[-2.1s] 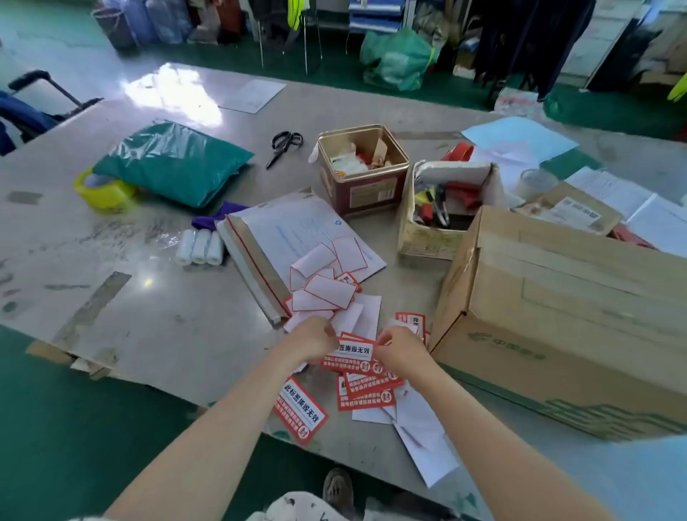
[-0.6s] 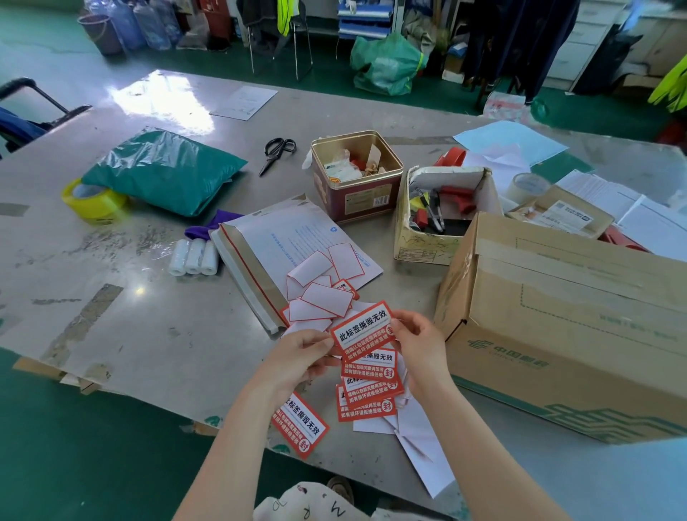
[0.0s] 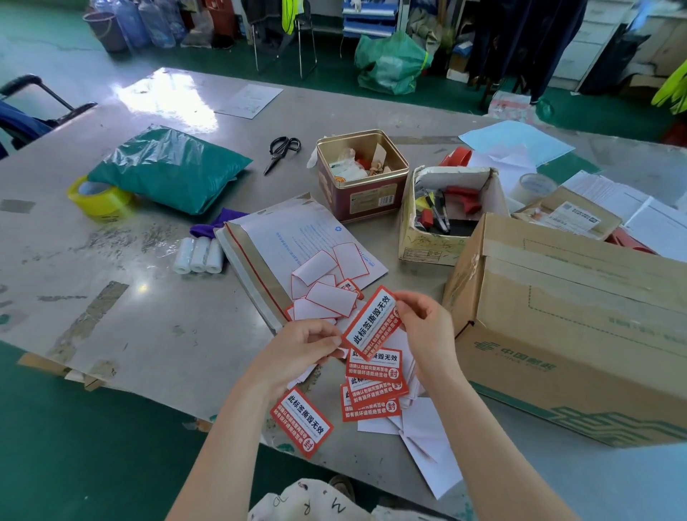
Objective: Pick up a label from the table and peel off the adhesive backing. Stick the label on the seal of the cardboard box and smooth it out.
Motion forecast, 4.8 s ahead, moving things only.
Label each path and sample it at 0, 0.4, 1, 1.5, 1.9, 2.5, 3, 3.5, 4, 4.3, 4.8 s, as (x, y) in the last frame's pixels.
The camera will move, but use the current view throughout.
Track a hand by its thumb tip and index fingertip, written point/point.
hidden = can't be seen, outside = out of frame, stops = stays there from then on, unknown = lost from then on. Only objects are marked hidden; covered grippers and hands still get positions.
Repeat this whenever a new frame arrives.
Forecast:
red and white seal label: (372, 322) (356, 315) (354, 324) (356, 330) (368, 326) (383, 317) (375, 288) (370, 268) (381, 282) (391, 281) (450, 275)
white red-edged backing paper: hidden hidden hidden hidden hidden (354, 328) (343, 303) (334, 294) (325, 300) (332, 297) (343, 295)
left hand: (344, 335)/(350, 338) (343, 324)/(350, 327) (350, 326)/(356, 328) (355, 331)/(361, 330) (356, 327)/(362, 331) (336, 325)/(343, 332) (323, 299)/(329, 307) (303, 299)/(303, 304) (296, 304)/(294, 311) (321, 277)/(314, 276) (446, 237)/(456, 237)
right hand: (399, 299)/(391, 291) (359, 323)/(356, 310) (355, 330)/(349, 325) (355, 331)/(353, 331) (373, 321)/(368, 327) (395, 294)/(393, 302) (396, 264)/(386, 269) (390, 255)/(383, 254) (392, 259)/(388, 253) (403, 259)/(397, 250) (463, 247)/(455, 226)

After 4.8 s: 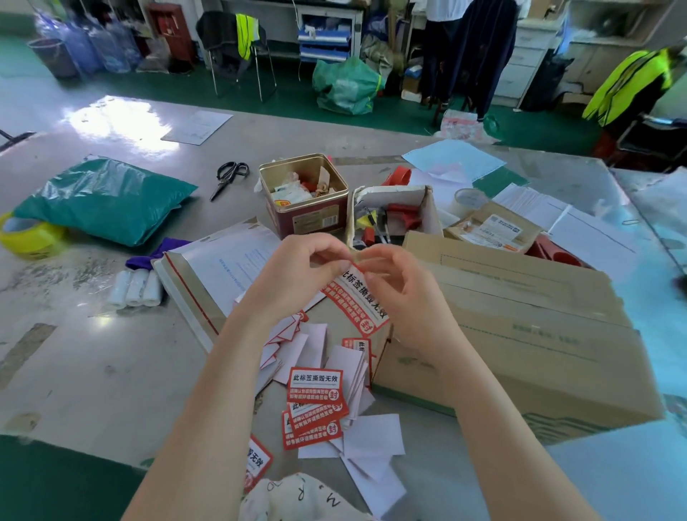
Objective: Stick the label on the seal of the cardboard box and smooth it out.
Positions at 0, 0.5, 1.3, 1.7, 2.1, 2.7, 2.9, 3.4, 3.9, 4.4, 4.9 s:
red and white seal label: (356, 298) (421, 267) (408, 275) (410, 278) (412, 276) (413, 280) stops
left hand: (351, 261)/(359, 261) (397, 247)/(404, 237) (386, 268)/(388, 256) (386, 267)/(388, 256) (388, 266)/(390, 255) (392, 261)/(394, 261) (395, 260)/(395, 262) (400, 269)/(401, 254) (433, 301)/(426, 267) (462, 318)/(447, 269) (391, 318)/(398, 291)
right hand: (366, 270)/(359, 250) (457, 250)/(448, 252) (443, 254)/(442, 256) (446, 259)/(443, 262) (448, 258)/(444, 260) (449, 260)/(444, 262) (449, 260)/(445, 261) (450, 263)/(446, 262) (451, 264)/(448, 259) (487, 278)/(475, 282) (434, 276)/(425, 282)

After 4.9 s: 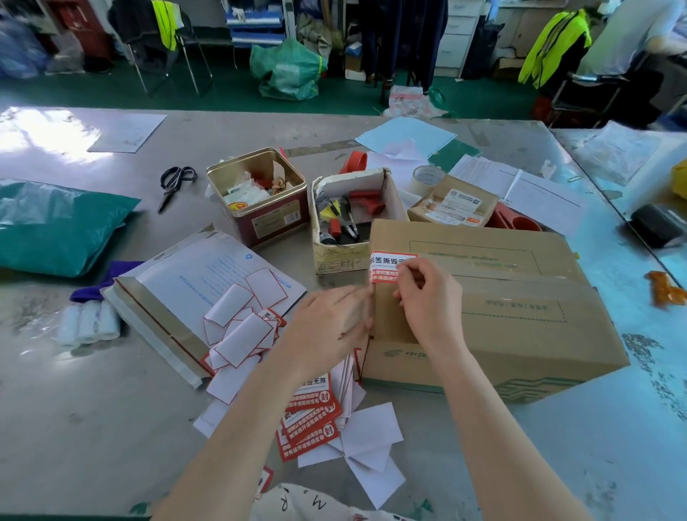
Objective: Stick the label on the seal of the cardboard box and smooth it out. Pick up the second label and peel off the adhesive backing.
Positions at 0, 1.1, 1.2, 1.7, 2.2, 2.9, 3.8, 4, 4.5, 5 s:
red and white seal label: (310, 391) (295, 392) (296, 393) (287, 386) (283, 379) (291, 375) (281, 372) (279, 372) (284, 374) (282, 377)
red and white seal label: hidden hidden hidden hidden hidden (260, 386) (268, 400) (268, 400) (257, 392) (249, 393)
left hand: (369, 314)/(372, 284) (273, 386)/(271, 372) (277, 388)/(274, 375) (266, 380)/(267, 373) (265, 376)/(265, 370) (252, 371)/(251, 367) (266, 366)/(263, 364) (264, 364)/(260, 364) (254, 371)/(245, 362) (246, 360)/(249, 360)
right hand: (405, 264)/(397, 271) (320, 375)/(327, 368) (321, 375)/(325, 369) (312, 365)/(318, 362) (306, 364)/(311, 360) (312, 359)/(318, 355) (307, 357)/(310, 350) (306, 357)/(312, 349) (306, 357)/(312, 351) (306, 360)/(311, 357)

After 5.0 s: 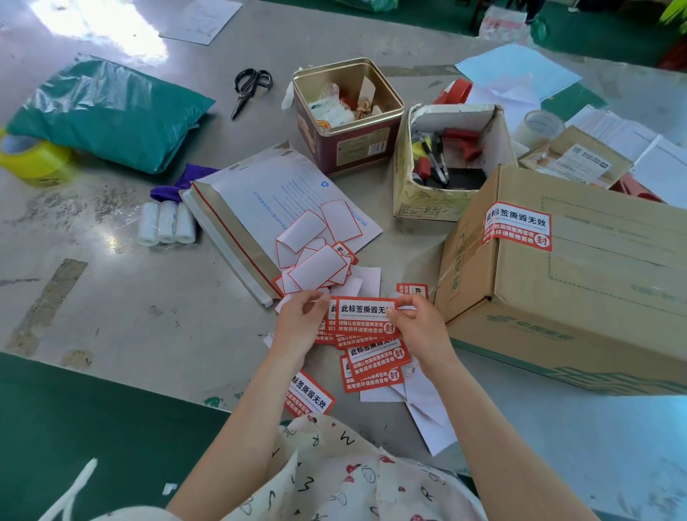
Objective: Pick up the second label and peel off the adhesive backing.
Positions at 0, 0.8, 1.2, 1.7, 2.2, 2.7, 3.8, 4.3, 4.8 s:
red and white seal label: (366, 317) (378, 323) (382, 323) (377, 311) (361, 299) (363, 306) (369, 298) (372, 283) (352, 276)
red and white seal label: (330, 324) (343, 336) stops
white red-edged backing paper: hidden hidden hidden hidden hidden hidden hidden (353, 284) (324, 283)
left hand: (327, 292)/(326, 291) (337, 309)/(341, 314) (353, 320)/(360, 323) (361, 314)/(369, 318) (352, 303)/(360, 307) (359, 300)/(365, 305) (361, 289)/(364, 290) (340, 280)/(348, 284) (305, 282)/(312, 285)
right hand: (388, 305)/(392, 302) (401, 297)/(396, 290) (403, 295)/(395, 289) (387, 301)/(380, 295) (359, 309)/(357, 302) (367, 303)/(360, 301) (372, 295)/(365, 291) (388, 278)/(379, 281) (372, 261)/(362, 263)

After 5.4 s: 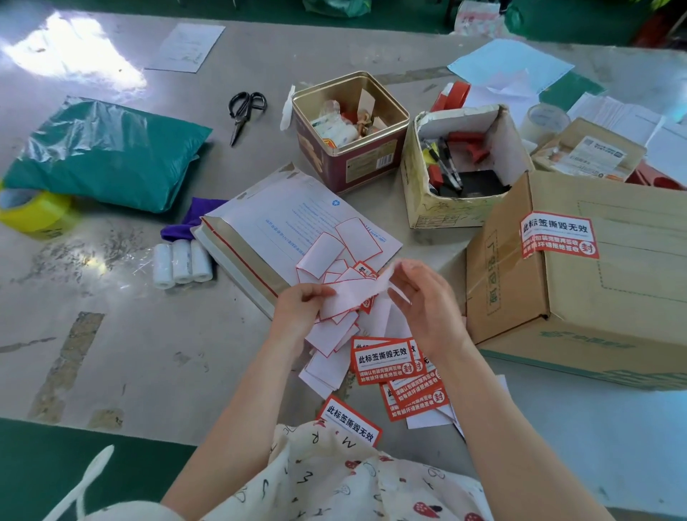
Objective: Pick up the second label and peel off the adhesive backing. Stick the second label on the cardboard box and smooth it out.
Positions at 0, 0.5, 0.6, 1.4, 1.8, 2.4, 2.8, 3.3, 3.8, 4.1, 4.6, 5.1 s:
red and white seal label: (384, 279) (377, 272) (377, 273) (405, 285) (429, 260) (596, 221) (620, 231) (620, 231) (607, 242) stops
white red-edged backing paper: (343, 298) (327, 299) (326, 299) (313, 297) stops
left hand: (320, 295)/(337, 292) (309, 306)/(312, 295) (312, 307)/(315, 294) (392, 263)/(390, 263) (414, 241)/(410, 242) (580, 199)/(578, 207) (622, 205)/(610, 209) (578, 244)/(575, 218) (579, 256)/(575, 223) (579, 258)/(574, 228) (614, 260)/(595, 248) (633, 254)/(605, 222)
right hand: (399, 266)/(388, 264) (402, 269)/(389, 255) (399, 270)/(388, 257) (428, 290)/(412, 265) (475, 282)/(469, 241) outside/(666, 225) outside/(679, 234) outside/(677, 234) outside/(663, 234) outside/(664, 235) (686, 225)/(664, 243) (679, 233)/(662, 245)

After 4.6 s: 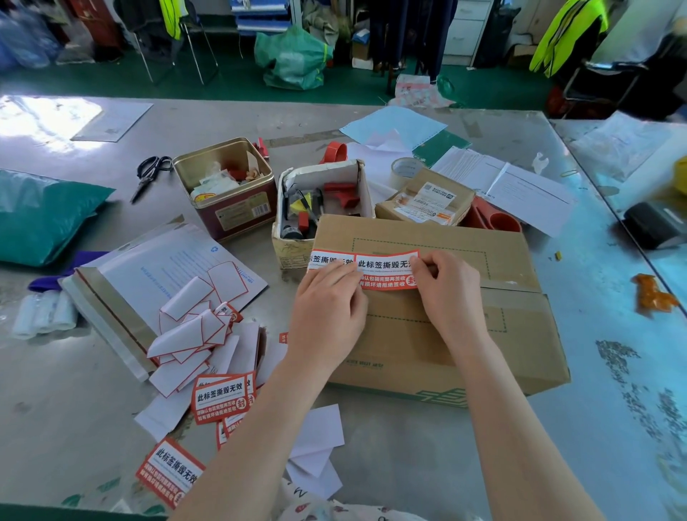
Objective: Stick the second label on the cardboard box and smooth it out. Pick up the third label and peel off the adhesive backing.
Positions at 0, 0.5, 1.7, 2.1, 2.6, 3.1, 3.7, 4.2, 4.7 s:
left hand: (356, 285)/(358, 276) (374, 279)/(368, 253) (437, 297)/(423, 254) (432, 313)/(427, 270) (394, 312)/(389, 282) (342, 313)/(347, 286) (218, 311)/(232, 306) (193, 377)/(205, 371) (186, 389)/(198, 380)
right hand: (417, 252)/(415, 268) (417, 259)/(417, 271) (455, 258)/(447, 253) (454, 261)/(444, 259) (427, 275)/(418, 270) (370, 289)/(362, 286) (225, 313)/(218, 312) (246, 372)/(246, 380) (237, 376)/(249, 367)

